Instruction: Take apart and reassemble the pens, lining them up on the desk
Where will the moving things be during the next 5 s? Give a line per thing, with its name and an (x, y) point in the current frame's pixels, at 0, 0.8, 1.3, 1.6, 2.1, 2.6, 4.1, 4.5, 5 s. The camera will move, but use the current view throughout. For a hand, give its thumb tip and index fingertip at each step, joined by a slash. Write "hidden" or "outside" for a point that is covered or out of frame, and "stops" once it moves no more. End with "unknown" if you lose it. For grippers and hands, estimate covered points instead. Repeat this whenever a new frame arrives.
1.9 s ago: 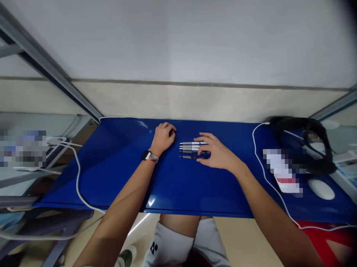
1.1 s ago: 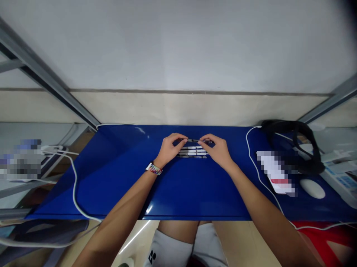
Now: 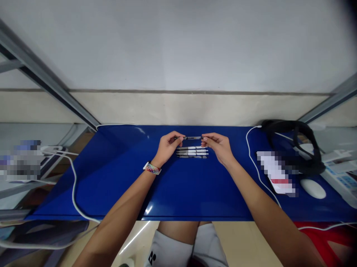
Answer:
dark gray pen: (192, 138) (192, 137) (192, 137) (192, 135) (195, 132) (198, 133) (190, 138) stops
left hand: (185, 138)/(185, 138) (184, 136)/(183, 139) (182, 135)/(181, 142) (182, 137)/(179, 134) (178, 134)/(178, 131) (177, 132)/(176, 135) (180, 132)/(174, 149) (184, 136)/(184, 134) (185, 139)/(179, 122)
right hand: (203, 138)/(203, 136) (202, 137)/(202, 136) (205, 136)/(204, 134) (205, 135)/(205, 134) (211, 133)/(211, 131) (212, 132)/(212, 130) (204, 138)/(203, 135) stops

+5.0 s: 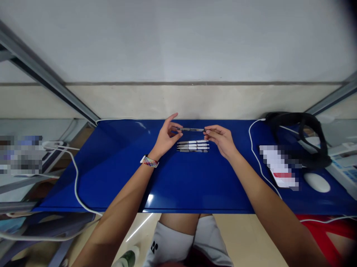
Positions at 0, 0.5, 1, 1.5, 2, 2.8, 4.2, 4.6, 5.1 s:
left hand: (185, 133)/(179, 116) (183, 130)/(183, 126) (184, 132)/(184, 128) (183, 131)/(186, 128) (184, 132)/(181, 131) (184, 132)/(183, 127) (187, 133)/(186, 129) stops
right hand: (206, 131)/(206, 129) (205, 132)/(205, 129) (205, 131)/(205, 129) (205, 132)/(204, 130) (205, 132)/(205, 130) (212, 127)/(200, 125) (215, 124)/(206, 125) (215, 127)/(209, 123) (215, 128)/(211, 124)

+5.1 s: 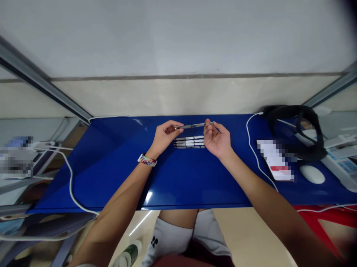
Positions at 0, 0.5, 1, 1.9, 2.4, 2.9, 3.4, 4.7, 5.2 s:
dark gray pen: (194, 125) (193, 125) (194, 126) (194, 125) (195, 124) (194, 126) (192, 124) (191, 136) (189, 136)
left hand: (185, 131)/(184, 126) (184, 130)/(183, 126) (185, 131)/(184, 127) (184, 131)/(183, 127) (184, 130)/(183, 126) (185, 131)/(184, 127) (181, 128)/(180, 125) (180, 136)/(183, 137) (182, 126)/(185, 130)
right hand: (212, 123)/(208, 119) (214, 122)/(208, 118) (213, 124)/(208, 120) (213, 122)/(207, 118) (216, 124)/(208, 116) (215, 124)/(210, 119) (207, 124)/(202, 119) (202, 135)/(198, 137) (206, 125)/(199, 125)

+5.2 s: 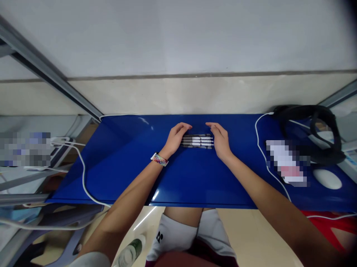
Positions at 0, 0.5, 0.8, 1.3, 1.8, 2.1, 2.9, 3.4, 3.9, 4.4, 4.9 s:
dark gray pen: (197, 147) (197, 147) (197, 147) (194, 152) (197, 137) (197, 132) (195, 127) (196, 125) (197, 125) (196, 125) (198, 122)
left hand: (188, 124)/(192, 129) (178, 118)/(187, 128) (176, 117)/(185, 129) (176, 116)/(184, 129) (176, 117)/(185, 128) (195, 131)/(195, 132) (183, 122)/(184, 126) (188, 124)/(187, 126) (186, 124)/(186, 129) (183, 120)/(181, 134) (181, 120)/(179, 124)
right hand: (213, 125)/(205, 124) (211, 128)/(203, 127) (207, 137)/(201, 138) (194, 154)/(191, 152) (198, 140)/(199, 140) (200, 134)/(202, 134) (205, 129)/(206, 128) (210, 125)/(210, 124) (211, 124)/(211, 123) (210, 125)/(210, 124) (214, 123)/(215, 122)

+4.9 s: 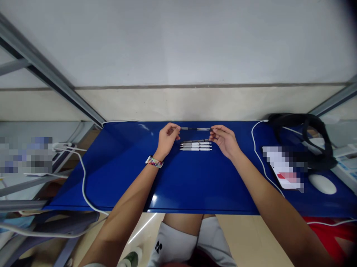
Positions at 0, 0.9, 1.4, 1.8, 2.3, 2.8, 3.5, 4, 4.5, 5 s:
left hand: (181, 127)/(180, 130) (178, 124)/(176, 133) (176, 123)/(177, 133) (175, 122)/(177, 132) (178, 124)/(179, 134) (178, 125)/(176, 144) (186, 133)/(181, 123) (184, 131)/(182, 125) (183, 131)/(183, 128) (187, 132)/(187, 131)
right hand: (212, 130)/(213, 129) (219, 129)/(219, 127) (220, 129)/(219, 126) (220, 129)/(219, 126) (216, 130)/(216, 127) (207, 134)/(207, 132) (210, 133)/(210, 131) stops

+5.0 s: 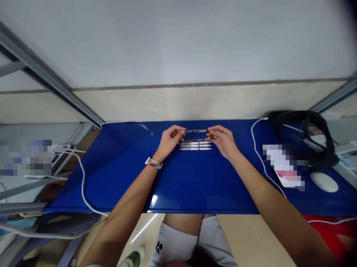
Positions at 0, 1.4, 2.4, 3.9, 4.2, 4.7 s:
right hand: (209, 131)/(210, 130) (217, 126)/(210, 124) (216, 128)/(213, 125) stops

